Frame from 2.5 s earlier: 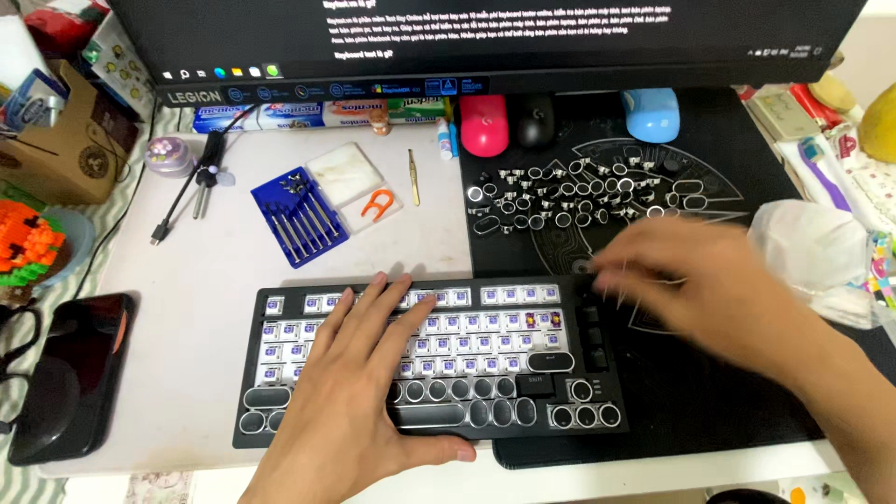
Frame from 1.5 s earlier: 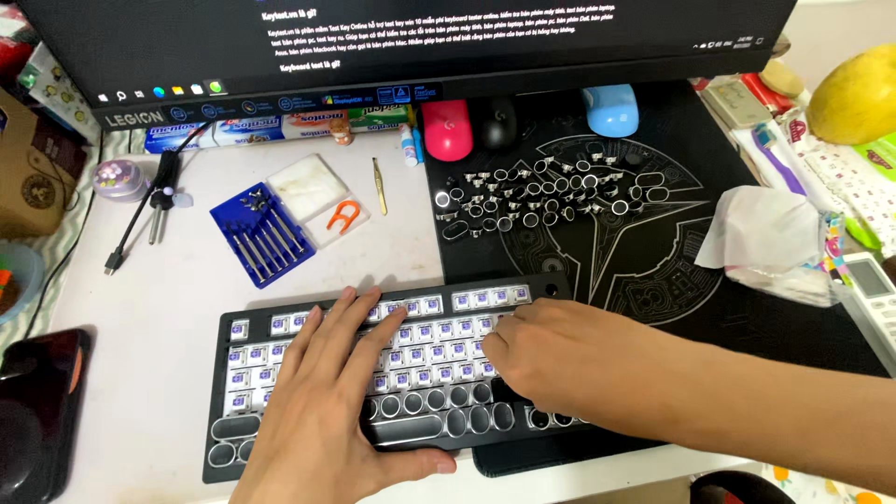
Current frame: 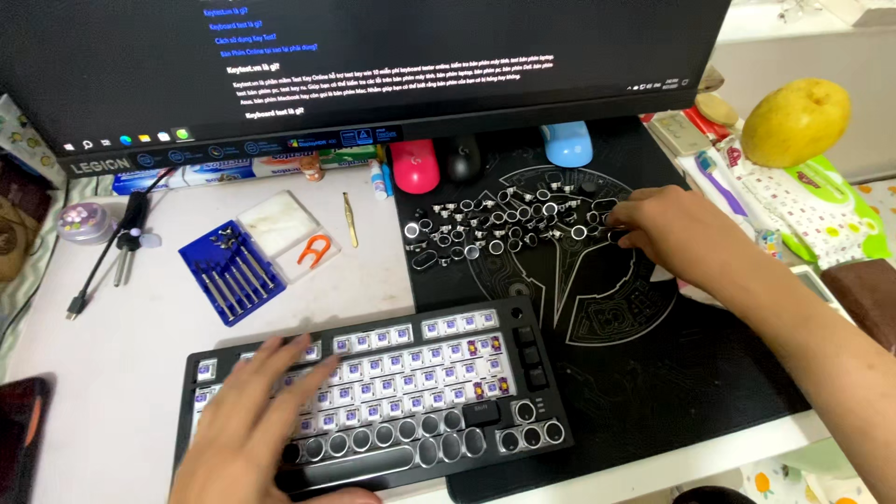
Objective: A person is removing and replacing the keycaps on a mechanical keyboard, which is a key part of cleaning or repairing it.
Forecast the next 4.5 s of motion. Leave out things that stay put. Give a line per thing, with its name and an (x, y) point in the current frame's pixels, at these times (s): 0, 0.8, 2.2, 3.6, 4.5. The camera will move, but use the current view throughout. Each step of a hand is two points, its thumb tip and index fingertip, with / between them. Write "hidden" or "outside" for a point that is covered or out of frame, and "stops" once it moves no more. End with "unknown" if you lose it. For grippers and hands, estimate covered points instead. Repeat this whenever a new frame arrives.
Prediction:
oblong black Shift keycap: hidden (192, 478) (430, 288) stops
left hand: (377, 492)/(332, 354) outside/(173, 424) outside/(195, 418) outside/(195, 419) outside/(208, 433)
right hand: (625, 245)/(618, 232) (222, 500)/(215, 471) (435, 285)/(427, 284) (237, 462)/(263, 439) (260, 454)/(233, 440)

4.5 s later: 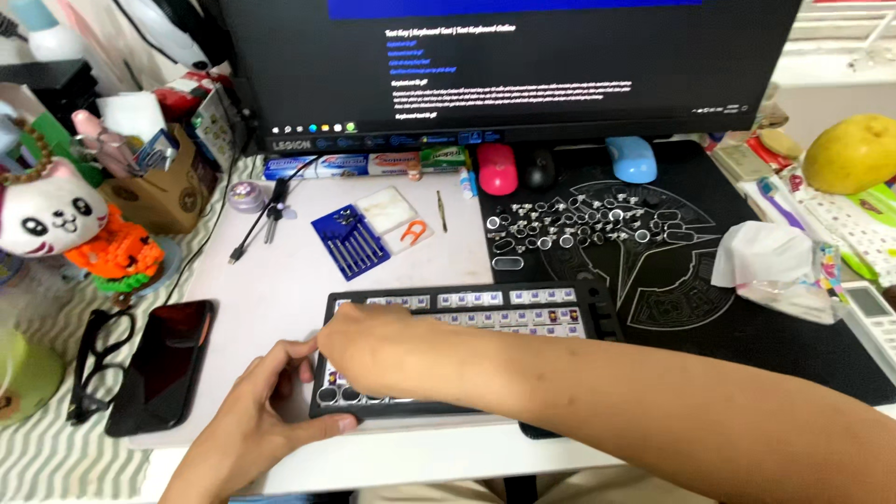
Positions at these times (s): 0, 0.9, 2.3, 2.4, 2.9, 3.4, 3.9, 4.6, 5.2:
round black keycap: hidden hidden (389, 375) (391, 375) (391, 376) (539, 253) (556, 257) hidden hidden
right hand: (371, 375)/(348, 366) (369, 396)/(354, 366) (395, 391)/(381, 383) (391, 388)/(381, 379) (392, 381)/(402, 381) (541, 266)/(533, 256) (558, 271)/(558, 257) (410, 388)/(401, 374) (415, 375)/(435, 377)

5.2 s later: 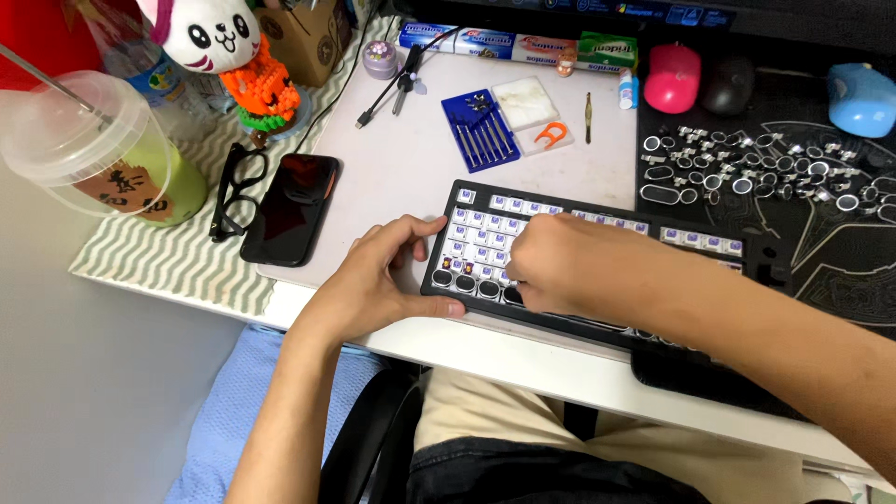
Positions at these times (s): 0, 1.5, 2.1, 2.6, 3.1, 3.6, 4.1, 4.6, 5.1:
long black spacebar keycap: (567, 311) (561, 298) (569, 300) (567, 296) (554, 298) (551, 295) (563, 281) (873, 262) (844, 257)
left hand: (460, 319)/(444, 230) (521, 304)/(533, 255) (526, 306)/(535, 271) (501, 296)/(514, 294) (511, 287)/(519, 280) (534, 302)/(524, 289) (536, 277)/(520, 272) (566, 364)/(592, 242) (553, 341)/(605, 202)
right hand: (532, 280)/(553, 287) (606, 332)/(609, 296) (606, 322)/(630, 339) (615, 327)/(612, 326) (621, 308)/(605, 315) (632, 310)/(606, 314) (630, 317)/(586, 266) outside/(893, 259) (866, 272)/(854, 243)

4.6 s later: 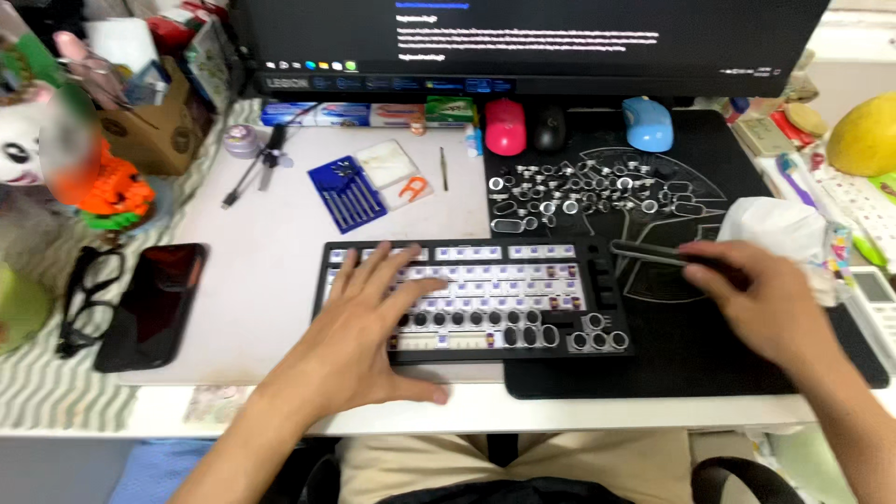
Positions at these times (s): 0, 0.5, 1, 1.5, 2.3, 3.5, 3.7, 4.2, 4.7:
long black spacebar keycap: (669, 256) (657, 254) (635, 247) stops
round black keycap: (403, 321) (403, 321) (403, 321) (403, 321) hidden hidden (381, 312) (562, 204) (568, 215)
round black keycap: (420, 319) (420, 319) (420, 319) (420, 319) (414, 346) (386, 354) (470, 267) (586, 201) (593, 218)
left hand: (446, 402)/(444, 285) (434, 383)/(453, 247) (429, 406)/(422, 280) (399, 363)/(390, 343) (388, 340)/(383, 357) (392, 352)/(402, 287) (385, 327)/(389, 258) (562, 216)/(575, 197) (572, 233)/(574, 213)
right hand: (689, 273)/(681, 251) (672, 263)/(660, 242) (650, 263)/(639, 228) (405, 360)/(418, 344) (403, 360)/(415, 343) (372, 350)/(381, 347) (459, 288)/(452, 263) (592, 222)/(588, 208) (591, 218)/(584, 213)

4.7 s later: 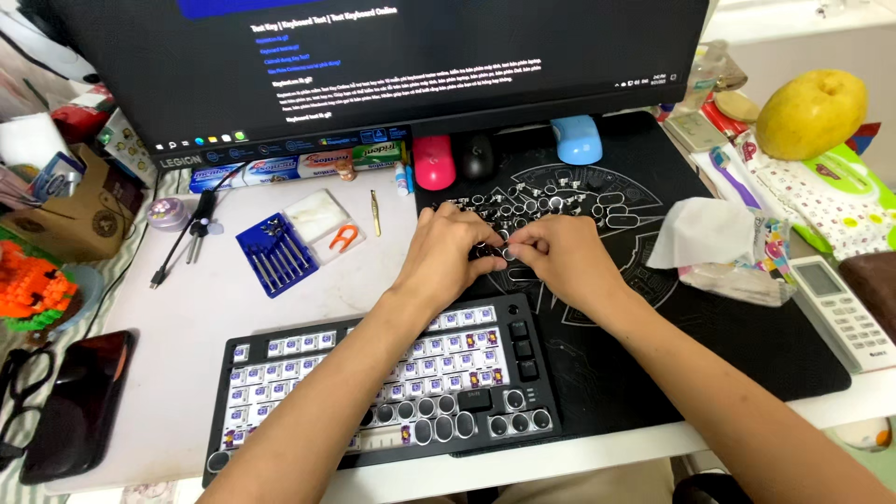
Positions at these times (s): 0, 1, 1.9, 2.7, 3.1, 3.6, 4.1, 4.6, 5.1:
round black keycap: (385, 413) (385, 413) (385, 413) (385, 413) (385, 413) (375, 413) (356, 412) (551, 232) (544, 235)
left hand: (499, 267)/(497, 247) (342, 485)/(299, 375) (347, 487)/(301, 370) (343, 490)/(304, 375) (339, 498)/(299, 377) (337, 497)/(300, 377) (346, 499)/(307, 377) stops
right hand: (516, 250)/(510, 244) (358, 420)/(359, 433) (342, 399)/(351, 394) (528, 254)/(527, 230) (371, 446)/(360, 407) (374, 440)/(393, 420) (359, 440)/(358, 435) (539, 248)/(549, 229) (538, 258)/(543, 225)

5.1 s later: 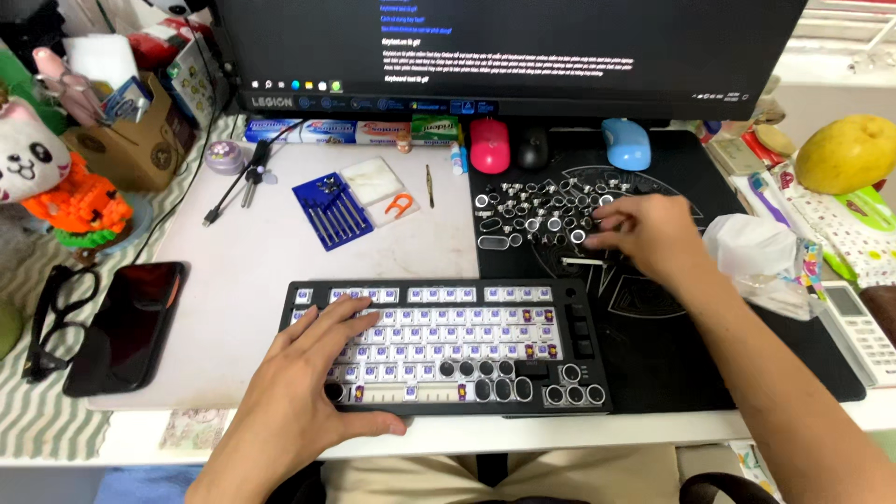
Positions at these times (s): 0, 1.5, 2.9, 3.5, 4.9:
round black keycap: (447, 368) (601, 219) hidden hidden hidden
round black keycap: (466, 368) (466, 368) hidden (567, 231) hidden
right hand: (587, 247)/(595, 218) (598, 235)/(603, 214) (465, 374)/(489, 375) (568, 252)/(567, 225) (474, 371)/(493, 368)

